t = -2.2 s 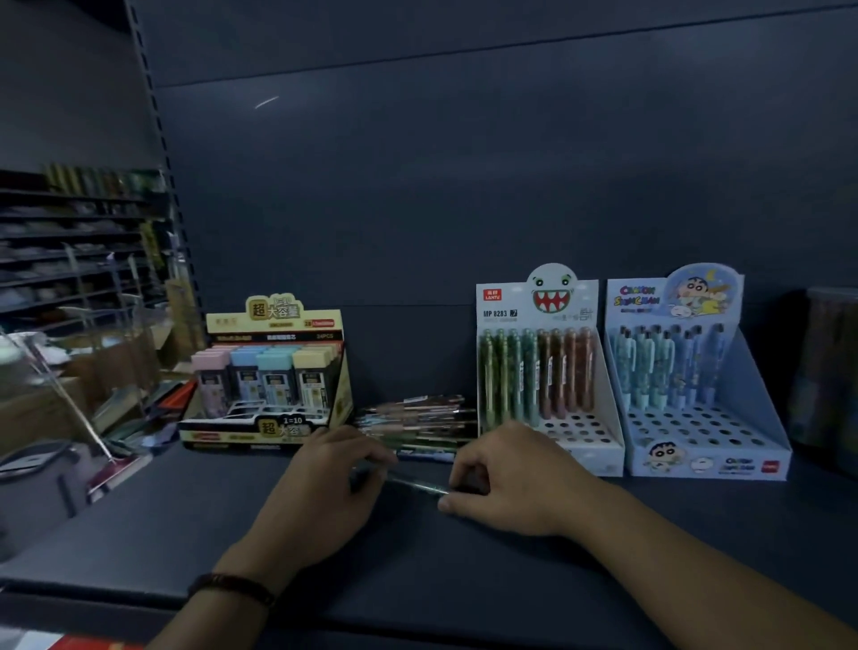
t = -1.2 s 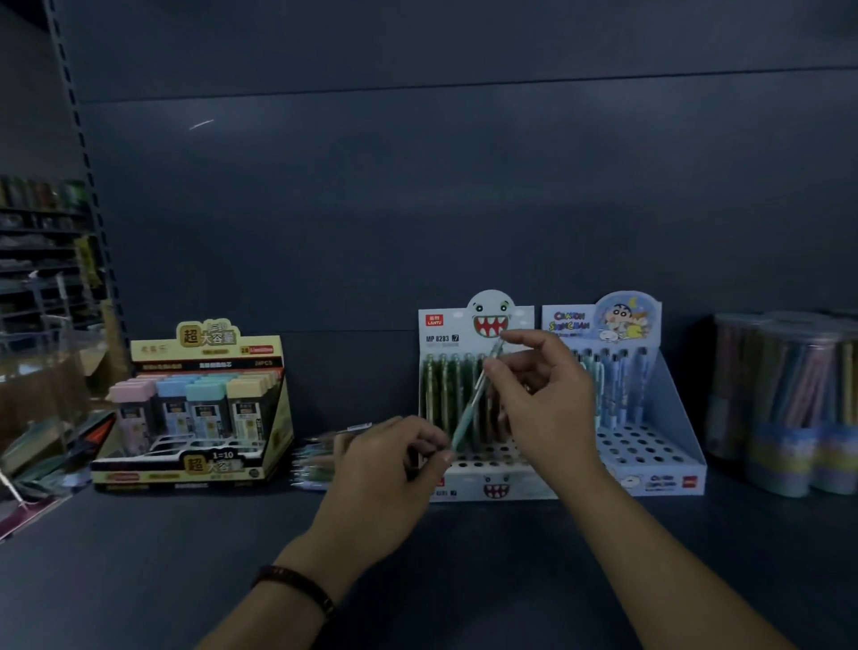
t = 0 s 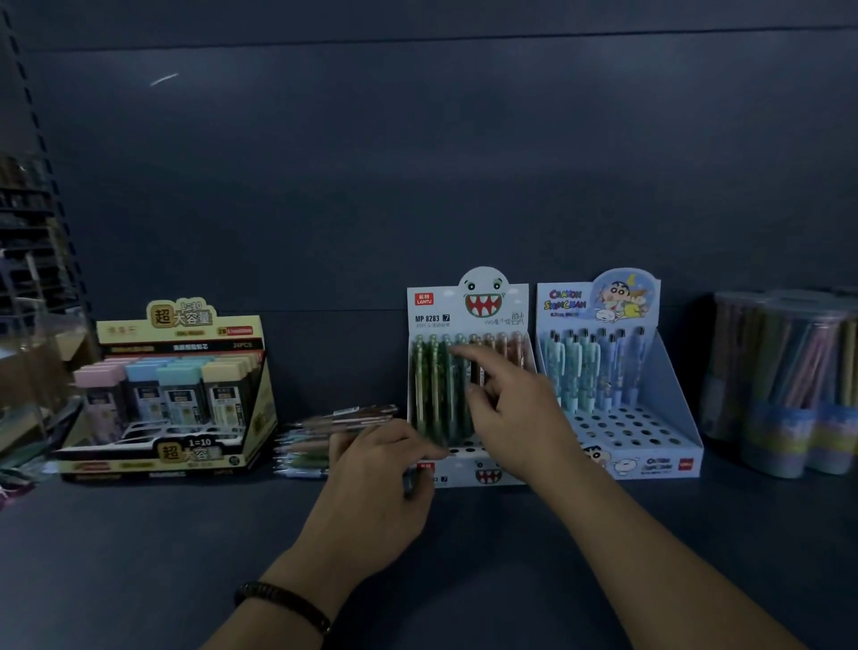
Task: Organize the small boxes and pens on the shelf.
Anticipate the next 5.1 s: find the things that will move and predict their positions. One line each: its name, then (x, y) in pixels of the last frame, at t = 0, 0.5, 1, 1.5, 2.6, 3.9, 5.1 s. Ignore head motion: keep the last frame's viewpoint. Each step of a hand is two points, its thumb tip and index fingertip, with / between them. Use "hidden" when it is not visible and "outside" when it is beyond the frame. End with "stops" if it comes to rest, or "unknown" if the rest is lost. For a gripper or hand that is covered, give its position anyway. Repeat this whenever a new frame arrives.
blue cartoon pen: hidden hidden (344, 474) (339, 482) (389, 428) (664, 349) (650, 367)
left hand: (427, 469)/(445, 453) (349, 446)/(361, 426) (326, 479)/(338, 459) (326, 487)/(337, 477) (353, 454)/(353, 473) (624, 477)/(642, 451) (628, 476)/(646, 446)
right hand: (476, 381)/(451, 341) (423, 410)/(417, 407) (375, 482)/(382, 466) (369, 484)/(382, 482) (442, 389)/(441, 399) (662, 336)/(668, 293) (645, 365)/(637, 323)

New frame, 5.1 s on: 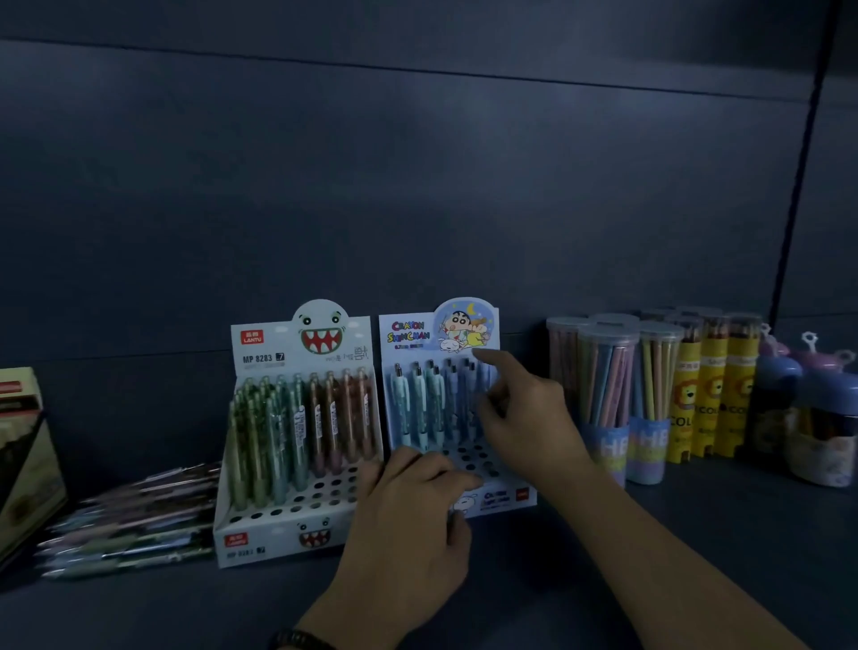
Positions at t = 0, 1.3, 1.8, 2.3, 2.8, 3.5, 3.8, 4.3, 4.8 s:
pink translucent pen: hidden hidden hidden hidden (132, 540) (286, 435) (334, 418) (355, 414) (344, 420)
left hand: (461, 516)/(482, 479) (98, 548)/(119, 510) (116, 544)/(125, 530) (105, 547)/(131, 527) (108, 552)/(123, 534) (268, 463)/(266, 455) (316, 483)/(310, 447) (332, 527)/(349, 507) (320, 519)/(349, 502)
right hand: (484, 393)/(475, 351) (199, 557)/(205, 562) (203, 556)/(207, 566) (199, 561)/(205, 566) (202, 559)/(208, 564) (324, 423)/(313, 421) (373, 356)/(373, 338) (365, 362)/(365, 342) (348, 382)/(341, 361)

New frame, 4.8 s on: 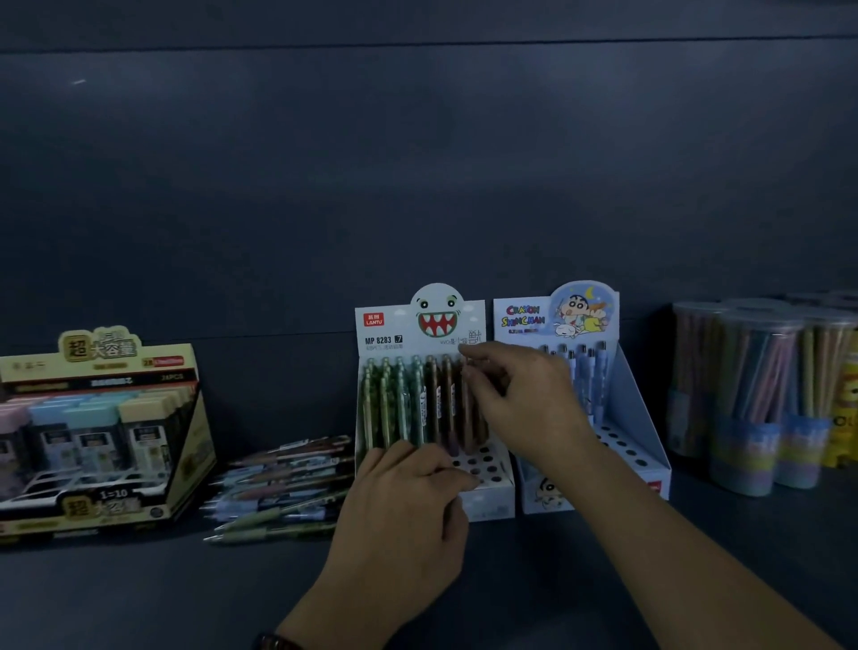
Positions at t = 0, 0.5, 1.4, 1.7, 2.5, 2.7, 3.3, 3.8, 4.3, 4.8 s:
green translucent pen: (268, 533) (268, 533) (302, 511) (300, 506) (348, 470) (369, 436) (360, 438) (346, 441) (342, 434) (342, 434)
green translucent pen: hidden hidden hidden hidden hidden hidden hidden (308, 529) (295, 529) (290, 536)
left hand: (454, 496)/(476, 482) (454, 497)/(474, 484) (286, 513)/(292, 506) (282, 513)/(285, 507) (324, 499)/(325, 466) (335, 511)/(355, 491) (330, 518)/(365, 499) (293, 500)/(313, 490) (295, 540)/(296, 528) (291, 539)/(303, 524)
right hand: (470, 365)/(461, 344) (480, 375)/(472, 336) (398, 507)/(391, 512) (399, 515)/(390, 519) (398, 416)/(392, 424) (413, 369)/(408, 361) (381, 378)/(387, 364) (377, 411)/(353, 370) (387, 417)/(372, 378) (401, 409)/(390, 390)

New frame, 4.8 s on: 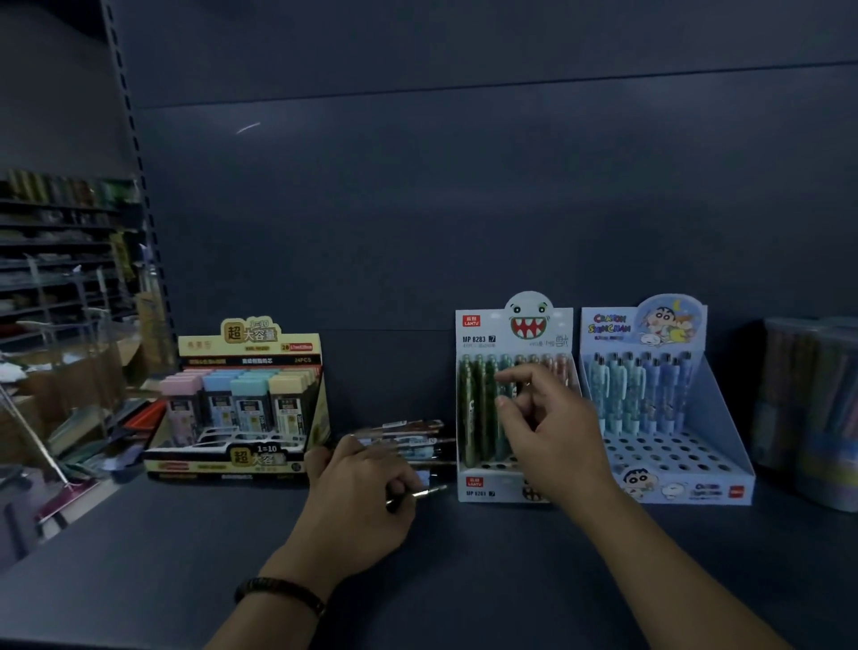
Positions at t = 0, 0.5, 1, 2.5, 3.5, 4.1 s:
green translucent pen: (406, 496) (419, 469) (430, 443) (487, 415) stops
left hand: (406, 498)/(416, 487) (420, 476)/(434, 460) (434, 453)/(435, 446) (457, 486)/(477, 463) (390, 484)/(407, 470) (410, 480)/(418, 479)
right hand: (503, 399)/(497, 383) (494, 406)/(496, 388) (462, 420)/(468, 414) (492, 399)/(488, 357) (454, 462)/(461, 477) (455, 461)/(462, 474)

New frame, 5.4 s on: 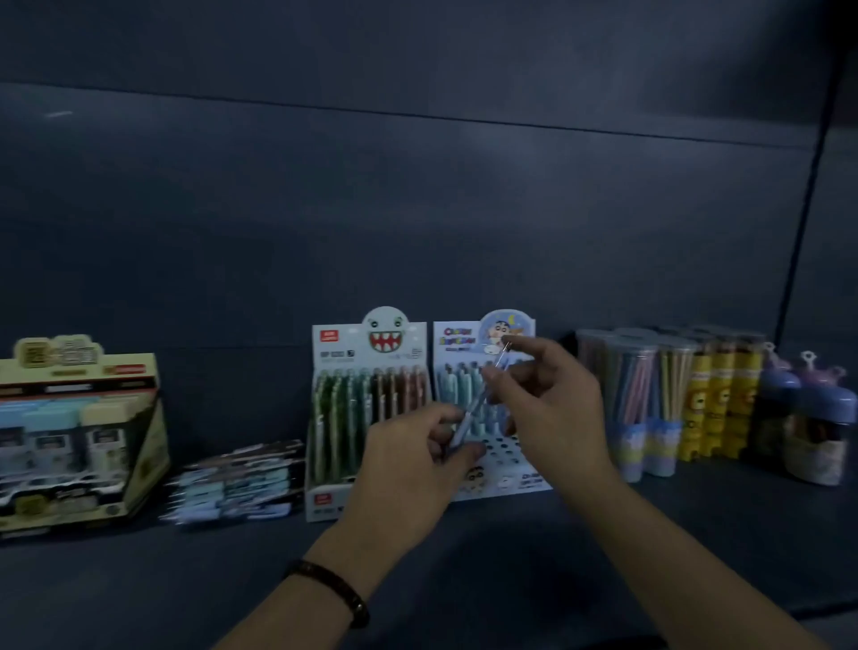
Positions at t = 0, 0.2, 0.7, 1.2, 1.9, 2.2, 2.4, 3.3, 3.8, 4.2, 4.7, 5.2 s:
blue cartoon pen: (479, 398) (543, 370) (534, 385) (535, 395) (525, 398) (521, 400) (521, 400) (521, 400) (521, 400) hidden hidden hidden
blue cartoon pen: hidden hidden hidden hidden hidden hidden (254, 514) (263, 502) (302, 475) (373, 426) (514, 387) (509, 394)
left hand: (482, 446)/(471, 419) (521, 459)/(514, 430) (514, 484)/(522, 464) (512, 487)/(522, 464) (439, 463)/(446, 448) (264, 505)/(271, 477) (240, 521)/(258, 500) (249, 511)/(264, 494) (267, 499)/(277, 486) (349, 470)/(353, 471) (487, 468)/(486, 446) (481, 484)/(489, 449)
right hand: (491, 366)/(503, 343) (554, 337)/(561, 319) (537, 357)/(541, 338) (529, 373)/(528, 361) (480, 389)/(479, 397) (347, 435)/(348, 452) (315, 471)/(315, 486) (305, 501)/(302, 495) (328, 452)/(321, 457) (386, 407)/(387, 387) (526, 353)/(527, 332) (517, 371)/(518, 344)

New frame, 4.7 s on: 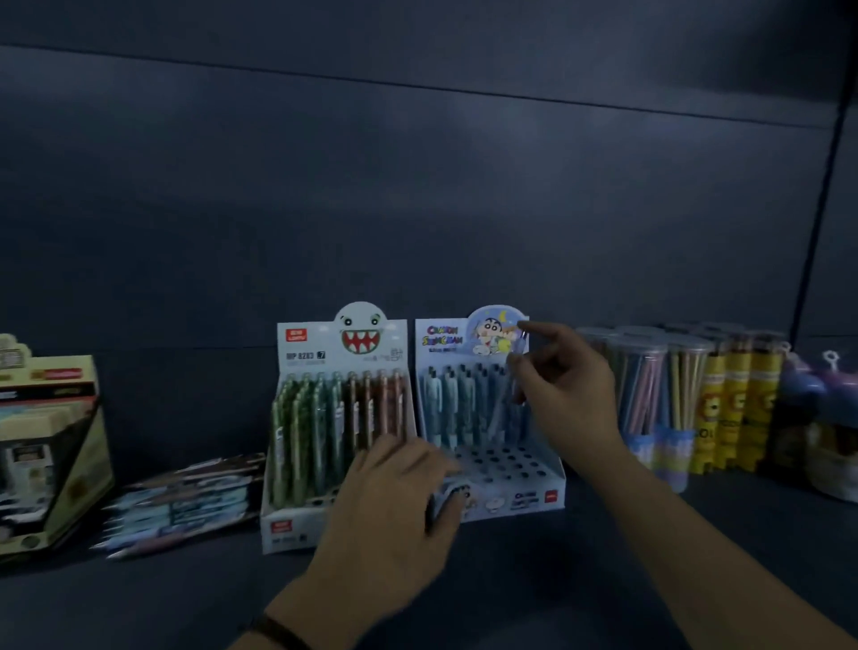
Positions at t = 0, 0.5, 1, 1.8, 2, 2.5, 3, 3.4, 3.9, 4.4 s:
blue cartoon pen: (505, 393) (500, 400) (489, 412) (491, 412) (492, 412) (492, 412) (492, 412) (492, 412) (492, 412) hidden
pink translucent pen: (177, 539) (177, 539) (177, 539) (177, 539) (177, 539) (177, 539) (186, 545) (184, 534) (244, 497) (371, 432)
left hand: (473, 490)/(472, 463) (466, 507)/(476, 465) (465, 513)/(475, 470) (315, 505)/(334, 492) (167, 505)/(181, 495) (175, 541)/(190, 529) (166, 547)/(175, 542) (187, 531)/(197, 525) (206, 526)/(207, 534) (364, 482)/(348, 483)
right hand: (518, 354)/(520, 329) (509, 374)/(510, 344) (507, 396)/(487, 369) (396, 437)/(387, 438) (300, 467)/(290, 481) (284, 500)/(277, 514) (283, 507)/(274, 525) (254, 504)/(261, 499) (314, 460)/(309, 457) (418, 379)/(413, 368)

